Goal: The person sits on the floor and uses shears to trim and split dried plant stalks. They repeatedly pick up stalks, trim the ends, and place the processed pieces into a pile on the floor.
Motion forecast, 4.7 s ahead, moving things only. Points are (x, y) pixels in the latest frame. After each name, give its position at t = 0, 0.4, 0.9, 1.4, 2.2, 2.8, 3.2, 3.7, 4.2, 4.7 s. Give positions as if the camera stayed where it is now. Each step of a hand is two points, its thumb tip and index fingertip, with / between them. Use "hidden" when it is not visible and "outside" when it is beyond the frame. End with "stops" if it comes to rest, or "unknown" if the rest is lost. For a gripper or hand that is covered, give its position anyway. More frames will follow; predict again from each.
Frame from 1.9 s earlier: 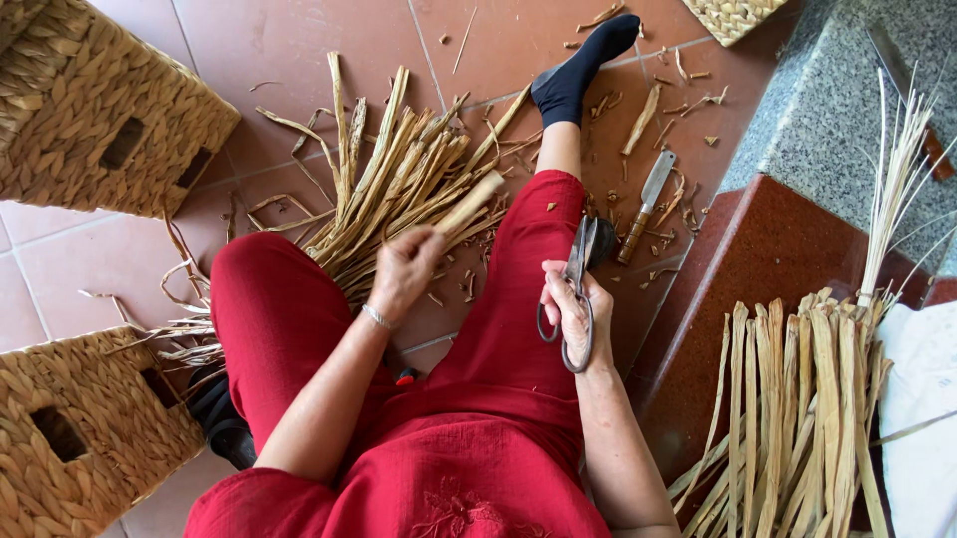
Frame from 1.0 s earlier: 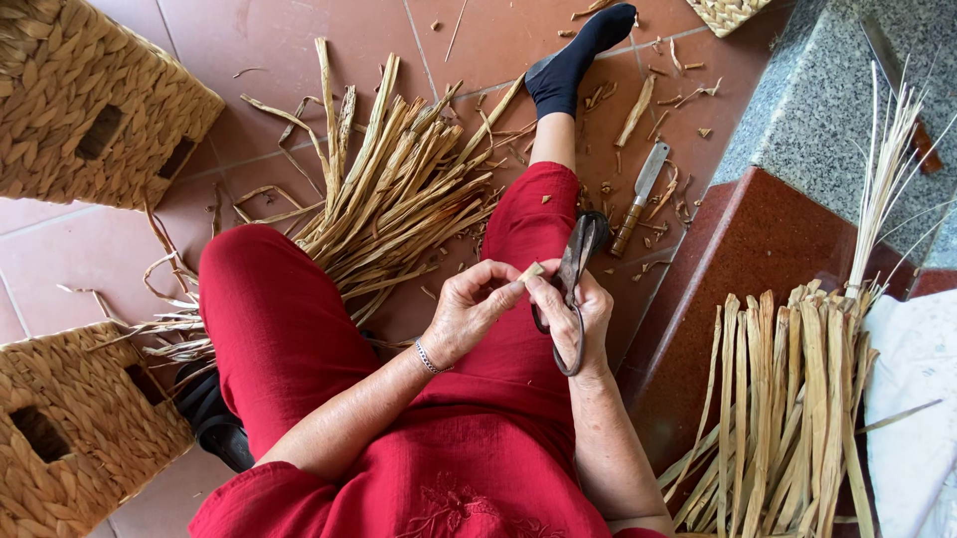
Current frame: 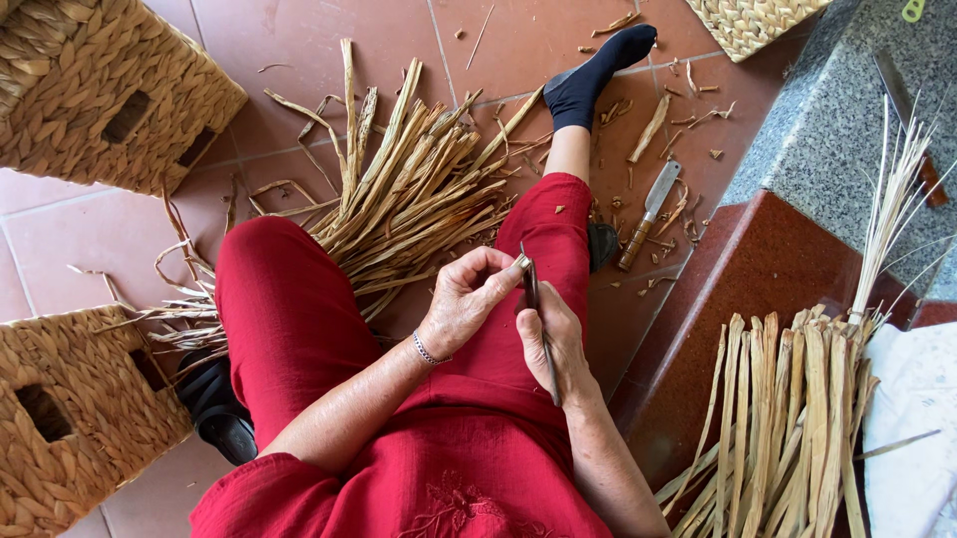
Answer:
dark metal shears: (538, 321) (534, 322) (532, 327) (529, 329) (528, 331) (562, 310) (572, 317) (621, 297) (727, 274) (843, 304)
dried tan plant stalk: (493, 287) (490, 289) (489, 288) (488, 289) (489, 299) (488, 299) (503, 311) (536, 314) (582, 309) (659, 315)
left hand: (516, 273)/(518, 271) (514, 276)/(516, 280) (510, 271)/(510, 277) (510, 273)/(508, 283) (509, 286)/(505, 294) (512, 287)/(519, 286) (525, 302)/(529, 291) (539, 316)/(537, 334) (539, 330)/(536, 353) (484, 354)/(479, 374)
right hand: (523, 311)/(517, 286) (524, 311)/(513, 288) (527, 320)/(510, 295) (523, 316)/(510, 316) (527, 329)/(509, 319) (538, 295)/(531, 290) (545, 296)/(542, 297) (608, 273)/(601, 289) (720, 247)/(714, 267) (840, 269)/(828, 285)

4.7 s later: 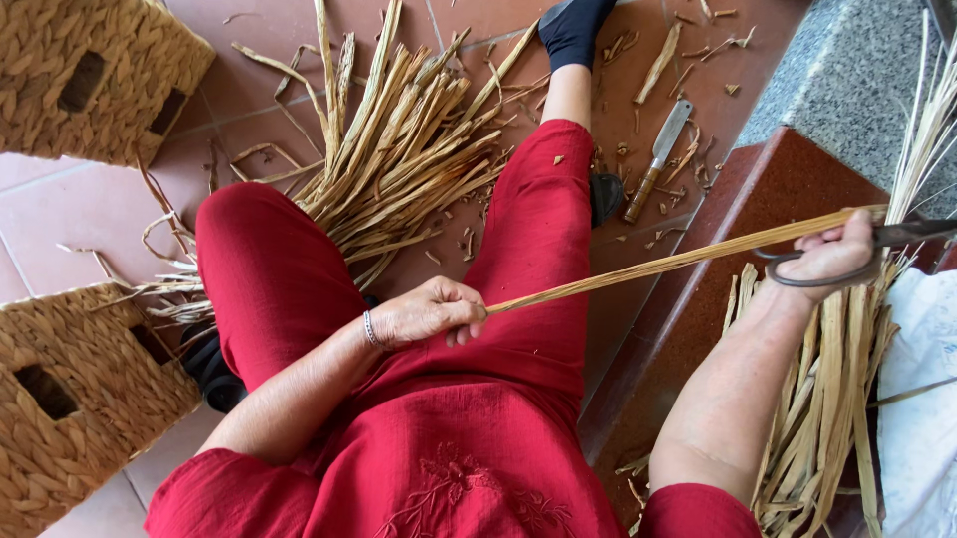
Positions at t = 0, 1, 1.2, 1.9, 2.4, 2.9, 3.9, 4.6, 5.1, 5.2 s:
dark metal shears: (867, 244) (614, 213) (619, 207) (571, 323) (594, 290) (599, 253) outside (745, 414) (606, 291) (604, 273)
dried tan plant stalk: (665, 265) (540, 243) (547, 239) (478, 157) (489, 145) (563, 255) hidden hidden hidden hidden
left hand: (480, 312)/(476, 333) (515, 263)/(515, 284) (513, 269)/(514, 290) (487, 218)/(498, 220) (502, 236)/(508, 241) (544, 310)/(546, 328) (485, 247)/(492, 249) (429, 233)/(432, 221) (437, 221)/(431, 201) (453, 201)/(450, 185)
right hand: (867, 205)/(852, 224) (580, 201)/(579, 209) (596, 186)/(592, 200) (545, 305)/(564, 272) (591, 277)/(564, 286) (572, 234)/(571, 236) (782, 515)/(779, 517) (724, 394)/(728, 393) (579, 279)/(579, 270) (579, 256)/(575, 250)

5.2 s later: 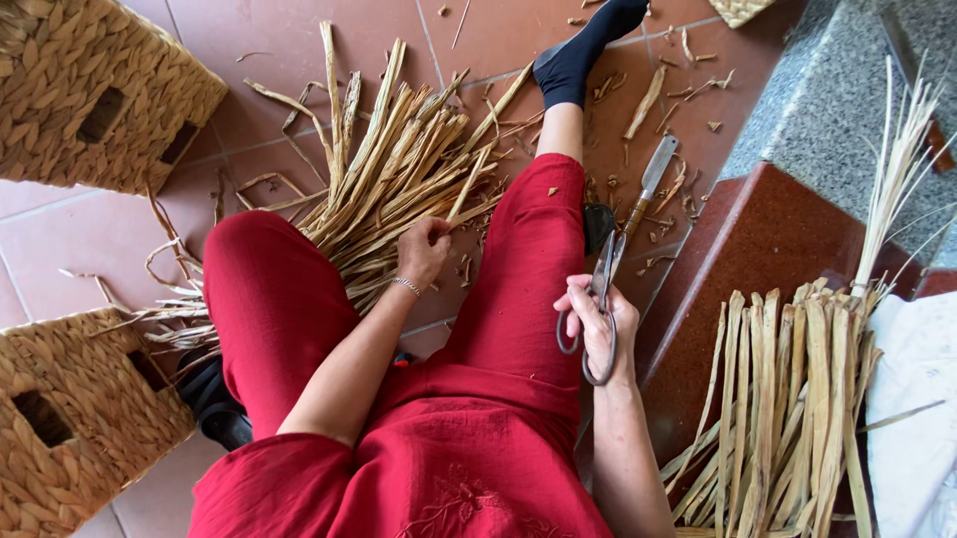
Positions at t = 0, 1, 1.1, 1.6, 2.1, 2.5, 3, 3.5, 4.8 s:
dark metal shears: (600, 303) (581, 292) (579, 293) (568, 292) (541, 314) (539, 316) (556, 303) (544, 319) (809, 298)
dried tan plant stalk: (452, 214) (509, 291) (509, 291) (505, 284) (486, 282) (486, 285) (486, 314) (466, 332) (595, 341)
left hand: (452, 233)/(449, 218) (529, 283)/(531, 281) (526, 280)/(529, 283) (526, 271)/(532, 266) (518, 261)/(519, 264) (517, 263)/(521, 266) (527, 285)/(531, 292) (494, 318)/(495, 327) (446, 393)/(431, 409)
right hand: (575, 287)/(571, 281) (550, 273)/(551, 269) (550, 277)/(549, 275) (548, 274)/(544, 267) (529, 296)/(519, 269) (530, 299)/(517, 291) (554, 286)/(529, 282) (525, 298)/(520, 300) (808, 271)/(799, 277)

